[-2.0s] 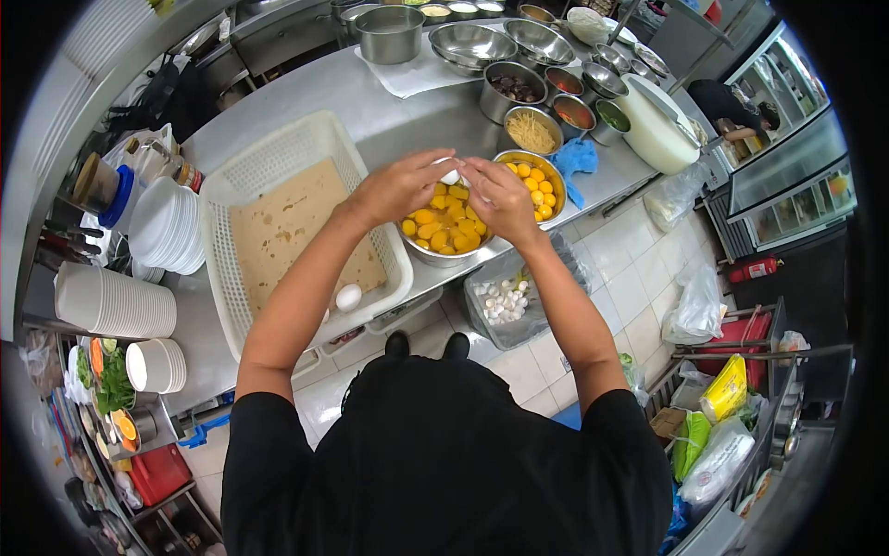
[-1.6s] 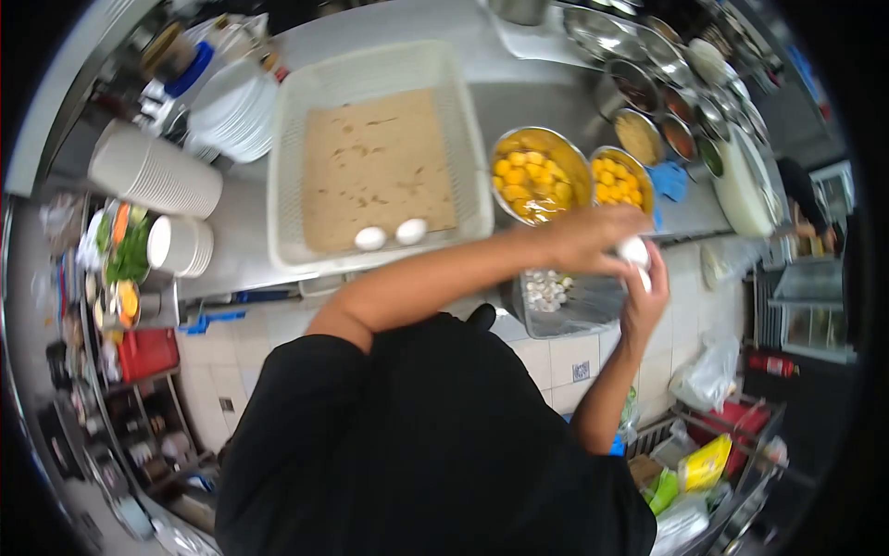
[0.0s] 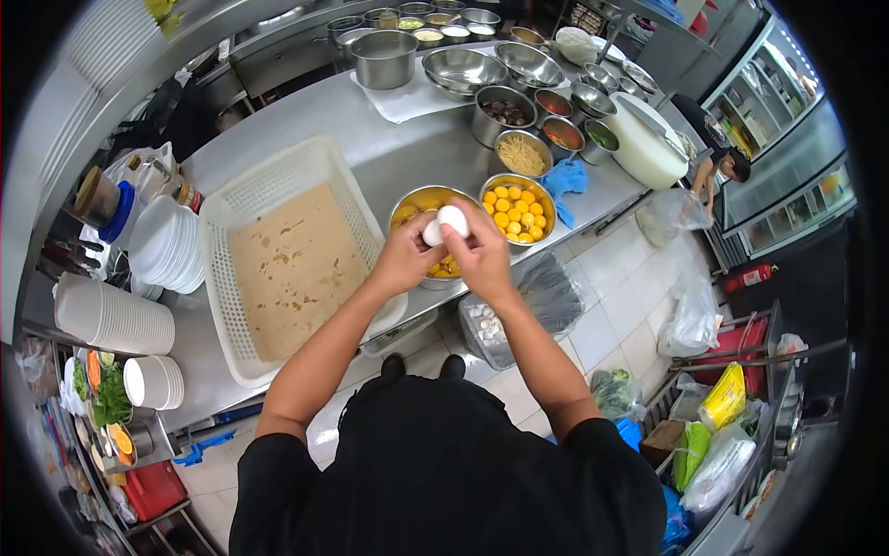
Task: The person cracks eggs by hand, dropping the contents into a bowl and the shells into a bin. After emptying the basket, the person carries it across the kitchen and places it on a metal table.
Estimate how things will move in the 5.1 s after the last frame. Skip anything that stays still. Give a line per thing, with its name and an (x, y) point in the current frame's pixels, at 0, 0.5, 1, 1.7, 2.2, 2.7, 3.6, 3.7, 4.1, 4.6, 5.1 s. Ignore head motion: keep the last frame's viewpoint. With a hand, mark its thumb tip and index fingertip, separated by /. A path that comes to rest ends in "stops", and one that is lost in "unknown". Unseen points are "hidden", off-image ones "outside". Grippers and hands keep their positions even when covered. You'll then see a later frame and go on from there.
white egg: (453, 221) (471, 236) (466, 224) (470, 222) (473, 213) (471, 228) (466, 257) (461, 249) (454, 221) (468, 239) (462, 229)
white egg: (433, 232) (444, 220) (444, 217) (437, 209) (448, 201) hidden hidden hidden hidden hidden hidden
white egg: (345, 319) (345, 319) (345, 319) (345, 319) (345, 319) (345, 319) (341, 263) (362, 245) (432, 226) (442, 220) (440, 219)
left hand: (451, 242)/(448, 211) (448, 235)/(443, 204) (442, 221)/(440, 201) (432, 220)/(440, 194) (436, 208)/(454, 182) (367, 274)/(373, 262) (327, 276)/(347, 244) (347, 248)/(368, 225) (443, 238)/(446, 206) (441, 232)/(443, 202) (440, 228)/(438, 208)
right hand: (444, 229)/(451, 201) (452, 220)/(447, 205) (446, 226)/(437, 205) (450, 223)/(443, 196) (458, 207)/(456, 179) (545, 320)/(549, 313) (460, 262)/(462, 231) (456, 254)/(454, 230) (454, 224)/(459, 196) (449, 222)/(445, 203) (443, 226)/(445, 203)

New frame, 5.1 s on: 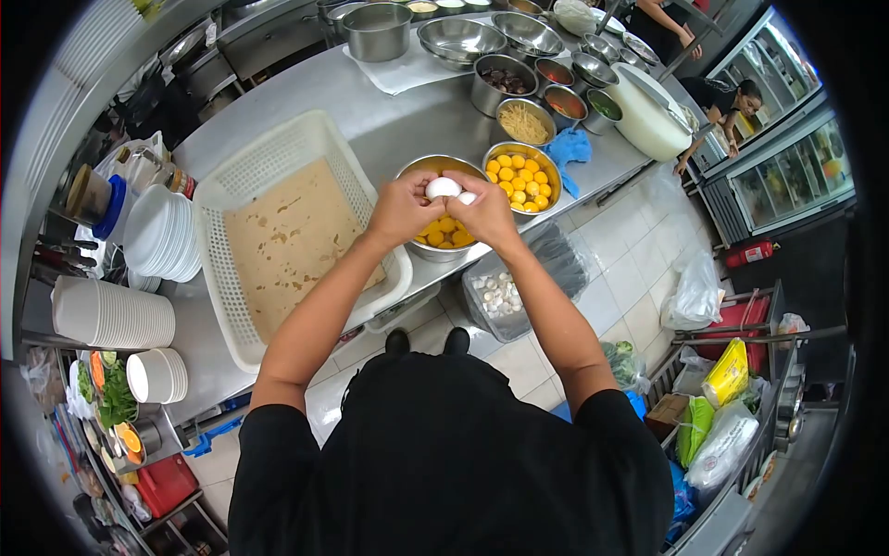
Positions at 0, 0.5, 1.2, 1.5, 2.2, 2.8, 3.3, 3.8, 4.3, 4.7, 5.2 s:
white egg: (467, 199) (473, 202) (579, 253) (571, 283) (561, 195) (507, 184) (441, 189) (442, 186) (431, 171) (571, 266) hidden
white egg: (443, 189) (439, 187) (559, 231) (588, 248) hidden hidden hidden hidden hidden hidden hidden
left hand: (444, 197)/(440, 177) (431, 193)/(435, 172) (549, 243)/(559, 211) (588, 257)/(599, 229) (481, 186)/(476, 170) (507, 191)/(509, 166) (444, 200)/(443, 179) (434, 192)/(445, 163) (419, 187)/(440, 157) (565, 281)/(574, 250) (429, 354)/(428, 325)
right hand: (446, 196)/(448, 172) (456, 198)/(451, 175) (554, 246)/(562, 221) (570, 266)/(569, 269) (559, 191)/(566, 178) (521, 165)/(504, 172) (444, 202)/(441, 178) (465, 189)/(457, 164) (456, 171)/(443, 142) (578, 272)/(587, 255) (545, 367)/(544, 359)

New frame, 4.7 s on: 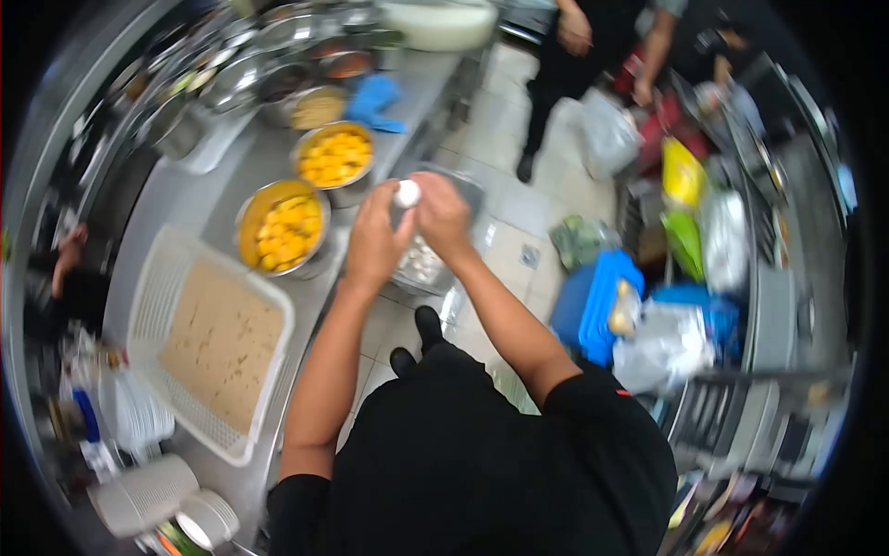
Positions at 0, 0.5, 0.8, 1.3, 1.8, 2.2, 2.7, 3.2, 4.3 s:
white perforated basket with paper liner: (211, 342) (211, 342) (211, 342) (211, 342) (211, 341) (206, 300) (148, 250) (252, 95) (589, 67)
gray bin with plastic liner: (433, 243) (433, 243) (433, 243) (430, 232) (430, 234) (433, 231) (438, 226) (497, 179) (657, 117)
left hand: (410, 210)/(394, 179) (383, 350)/(367, 327) (366, 346)/(343, 330) (211, 366)/(184, 357) (201, 419)/(211, 410) (245, 298)/(252, 297) (282, 235)/(282, 235) (348, 144)/(333, 151) (563, 53)/(560, 54)
right hand: (420, 193)/(413, 173) (497, 289)/(491, 282) (489, 280)/(488, 282) (455, 269)/(455, 268) (435, 294)/(435, 305) (431, 277)/(421, 289) (430, 276)/(430, 276) (489, 221)/(489, 221) (656, 131)/(634, 123)

